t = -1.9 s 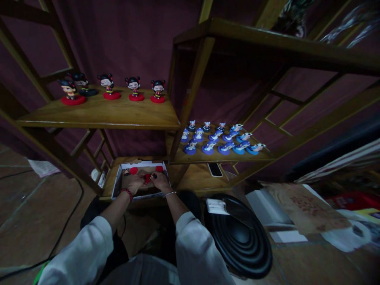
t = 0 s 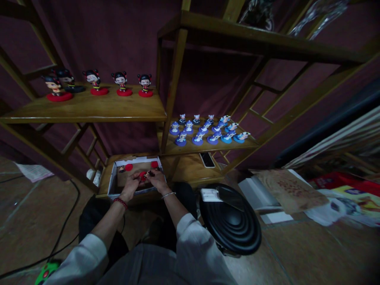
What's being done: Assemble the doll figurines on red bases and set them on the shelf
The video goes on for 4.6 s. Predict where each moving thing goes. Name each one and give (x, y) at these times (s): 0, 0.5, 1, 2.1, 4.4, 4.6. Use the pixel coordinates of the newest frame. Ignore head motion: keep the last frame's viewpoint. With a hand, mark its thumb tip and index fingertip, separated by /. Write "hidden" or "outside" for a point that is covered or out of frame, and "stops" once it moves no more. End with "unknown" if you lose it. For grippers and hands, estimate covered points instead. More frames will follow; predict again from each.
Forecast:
left hand: (141, 178)/(145, 174) (142, 178)/(144, 174) (142, 177)/(143, 175) (141, 178)/(141, 175) (140, 170)/(140, 168) (140, 170)/(140, 169)

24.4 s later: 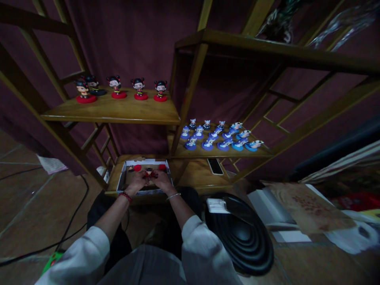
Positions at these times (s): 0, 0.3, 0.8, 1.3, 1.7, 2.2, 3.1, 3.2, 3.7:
black-haired doll figurine: (149, 173) (149, 173) (150, 173) (151, 169) (151, 166) (149, 161) (137, 137) (133, 129) (121, 100)
round red base: (149, 179) (149, 180) (150, 179) (151, 175) (151, 171) (149, 167) (138, 146) (134, 139) (122, 112)
left hand: (152, 179)/(151, 177) (153, 180)/(150, 179) (156, 181)/(150, 179) (154, 176)/(150, 175) (154, 174)/(151, 172) (152, 173)/(151, 166) (137, 153)/(134, 139) (132, 148)/(130, 132) (121, 119)/(117, 105)
right hand: (152, 179)/(149, 175) (153, 179)/(150, 174) (153, 180)/(151, 174) (154, 176)/(152, 171) (154, 174)/(152, 167) (151, 171)/(151, 163) (139, 152)/(139, 137) (136, 145)/(135, 130) (123, 116)/(124, 106)

